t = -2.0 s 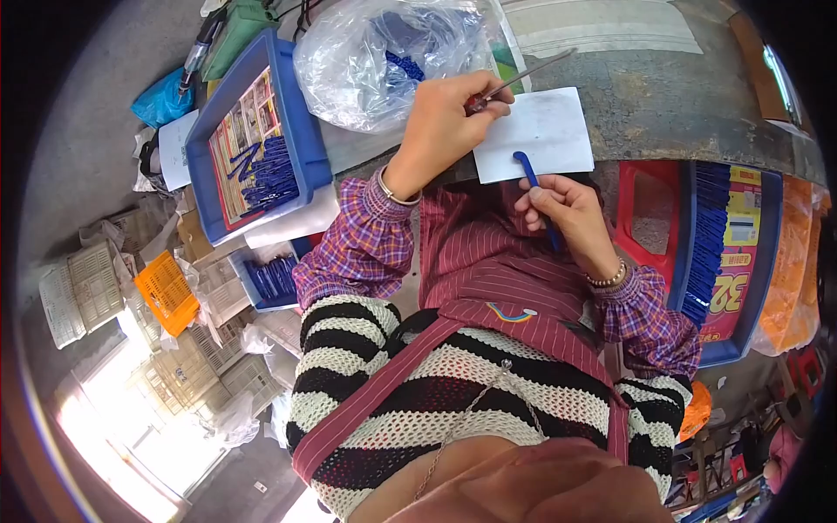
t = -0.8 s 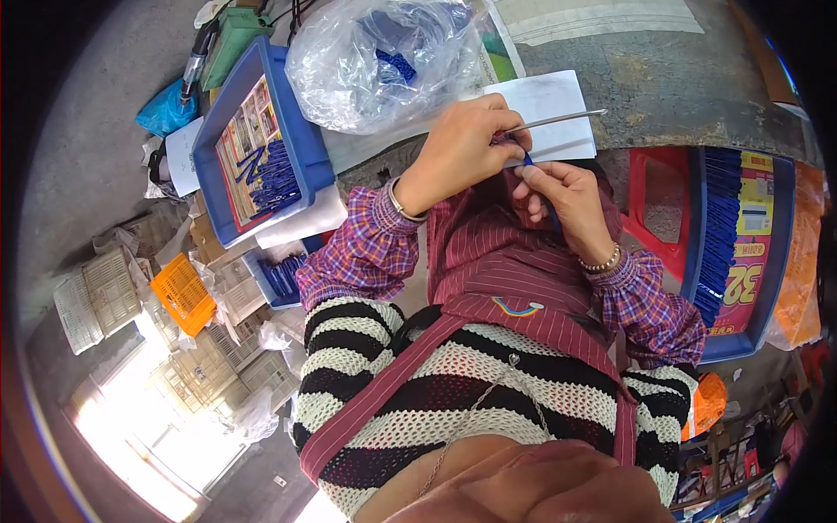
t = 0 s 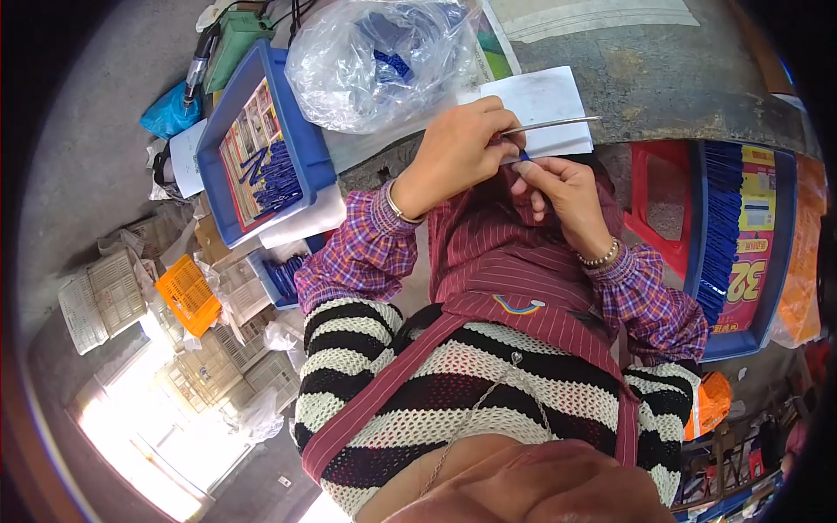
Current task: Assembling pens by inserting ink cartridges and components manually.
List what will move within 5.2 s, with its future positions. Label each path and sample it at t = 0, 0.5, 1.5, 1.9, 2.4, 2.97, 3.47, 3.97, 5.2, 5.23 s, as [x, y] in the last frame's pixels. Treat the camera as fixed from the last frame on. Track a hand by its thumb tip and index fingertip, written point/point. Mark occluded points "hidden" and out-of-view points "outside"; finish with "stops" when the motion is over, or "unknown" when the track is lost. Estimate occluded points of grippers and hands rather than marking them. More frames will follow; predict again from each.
red-handled screwdriver: [527, 128] [529, 133] [438, 238] [486, 95] [480, 150] [448, 137] [447, 123] [418, 149] [400, 129] [397, 130]
blue hooked plastic stick: [532, 175] [531, 177] [528, 168] [527, 165] [527, 165] [528, 165] [529, 163] [520, 165] [686, 320] [685, 318]
left hand: [508, 149]/[513, 138] [508, 150]/[513, 141] [525, 192]/[517, 199] [521, 116]/[528, 110] [523, 164]/[532, 155] [505, 156]/[505, 137] [498, 141]/[502, 122] [471, 149]/[477, 140] [442, 135]/[439, 119] [441, 135]/[438, 119]

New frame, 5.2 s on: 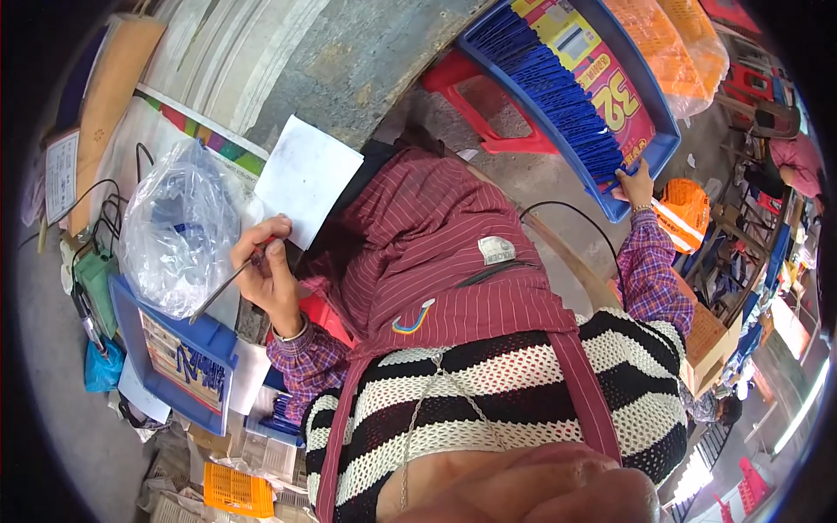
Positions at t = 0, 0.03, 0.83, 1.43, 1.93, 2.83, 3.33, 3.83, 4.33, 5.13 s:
red-handled screwdriver: [241, 268] [239, 271] [269, 241] [177, 347] [185, 317] [177, 302] [181, 307] [183, 310] [182, 309] [148, 306]
left hand: [276, 240]/[262, 229] [276, 241]/[261, 230] [283, 227]/[277, 216] [182, 326]/[173, 316] [200, 325]/[178, 312] [197, 312]/[176, 301] [199, 313]/[178, 305] [200, 319]/[177, 309] [197, 318]/[184, 316] [164, 313]/[146, 307]
right hand: [617, 170]/[640, 156] [616, 170]/[639, 156] [605, 114]/[597, 111] [479, 129]/[469, 136] [457, 165]/[444, 180] [460, 187]/[440, 194] [429, 186]/[413, 198] [416, 189]/[402, 201] [406, 197]/[395, 210] [399, 214]/[388, 220]

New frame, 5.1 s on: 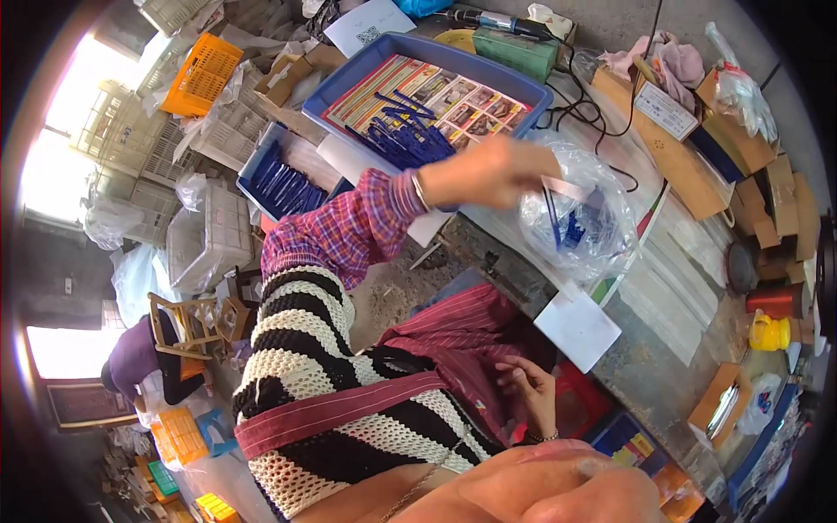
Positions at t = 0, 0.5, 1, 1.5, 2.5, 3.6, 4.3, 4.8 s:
red-handled screwdriver: [549, 183] [570, 398] [594, 253] [581, 251] [607, 249] [625, 265] [591, 274] [582, 299]
blue hooked plastic stick: [553, 217] [548, 391] [545, 359] [538, 373] [547, 376] [548, 370] stops
left hand: [532, 189]/[553, 184] [550, 375]/[566, 379] [586, 261]/[601, 259] [560, 243]/[564, 241] [581, 246]/[582, 242] [611, 299]/[614, 304] [580, 312]/[586, 314] [567, 331]/[571, 328]
right hand: [515, 370]/[506, 360] [578, 386]/[553, 371] [544, 369]/[533, 352] [536, 381]/[528, 365] [545, 383]/[542, 367] [545, 377]/[541, 362] [537, 372]/[533, 358] [536, 370]/[530, 356]

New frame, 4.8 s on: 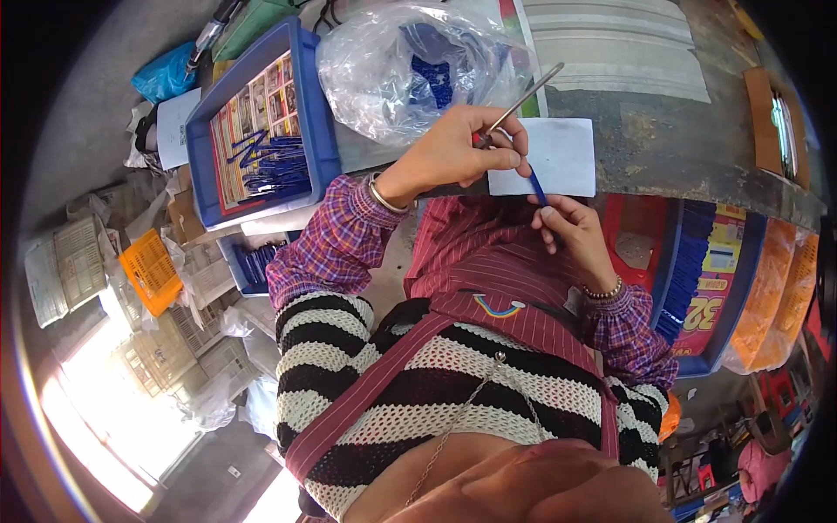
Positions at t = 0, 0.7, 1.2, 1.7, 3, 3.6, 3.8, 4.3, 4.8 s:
red-handled screwdriver: [502, 119] [533, 148] [540, 168] [516, 139] [487, 146] [480, 151] [449, 145] [536, 189] [433, 134]
left hand: [519, 162]/[522, 153] [523, 172]/[528, 164] [524, 182]/[529, 177] [532, 159]/[540, 150] [521, 176]/[530, 151] [466, 179]/[472, 160] [481, 182]/[489, 176] [544, 199]/[554, 190] [463, 156]/[468, 145]

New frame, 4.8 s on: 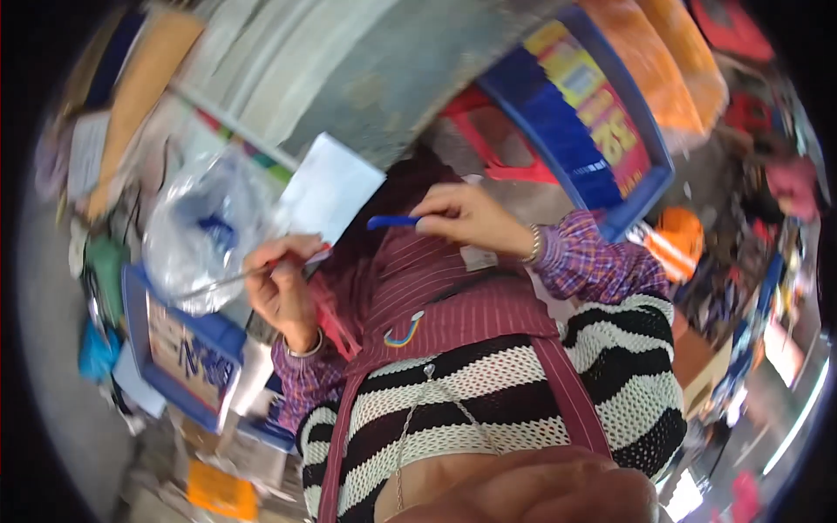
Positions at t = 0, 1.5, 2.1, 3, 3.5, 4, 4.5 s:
red-handled screwdriver: [249, 273] [310, 263] [159, 357] [198, 356] [169, 388] [208, 379] [371, 277]
blue hooked plastic stick: hidden hidden hidden hidden [183, 345] [242, 334] [400, 290]
left hand: [283, 265]/[281, 249] [342, 284]/[341, 270] [179, 354]/[174, 346] [202, 339]/[190, 336] [180, 374]/[176, 367] [221, 359]/[217, 346] [373, 292]/[367, 288]
right hand: [422, 228]/[416, 219] [538, 129]/[531, 130] [435, 242]/[408, 254] [429, 246]/[415, 254] [420, 250]/[405, 248] [421, 255]/[404, 258] [395, 269]/[381, 267]

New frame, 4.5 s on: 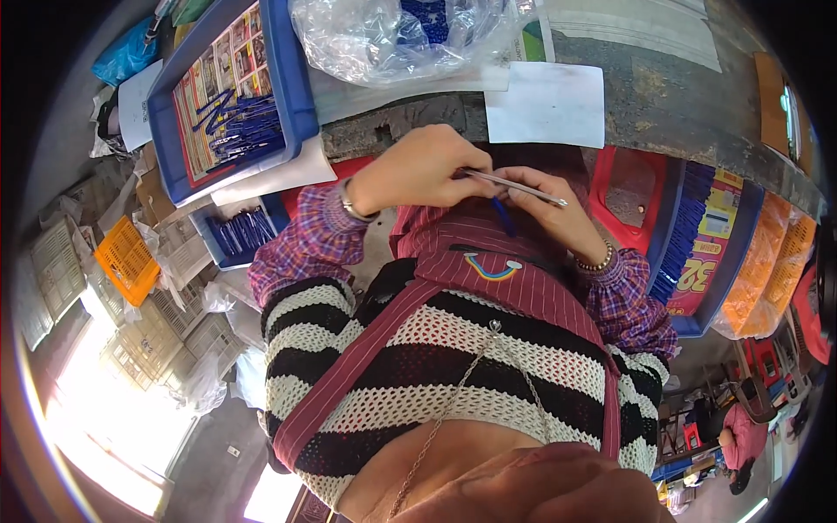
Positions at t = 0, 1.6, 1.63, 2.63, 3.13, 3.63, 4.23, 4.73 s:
red-handled screwdriver: [494, 179] [510, 172] [509, 171] [447, 21] [436, 14] [424, 7] [403, 19] [503, 86]
blue hooked plastic stick: [500, 209] [504, 183] [504, 181] [528, 175] [537, 167] [552, 177] [561, 158] [538, 157]
left hand: [487, 191]/[478, 184] [498, 191]/[501, 171] [498, 190]/[502, 170] [436, 38]/[436, 28] [426, 30]/[435, 15] [419, 20]/[432, 10] [448, 48]/[461, 35] [512, 119]/[521, 111]
right hand: [508, 191]/[493, 179] [503, 192]/[492, 171] [505, 192]/[494, 171] [524, 186]/[505, 168] [535, 173]/[515, 157] [551, 189]/[540, 176] [573, 174]/[566, 167] [540, 170]/[525, 153]

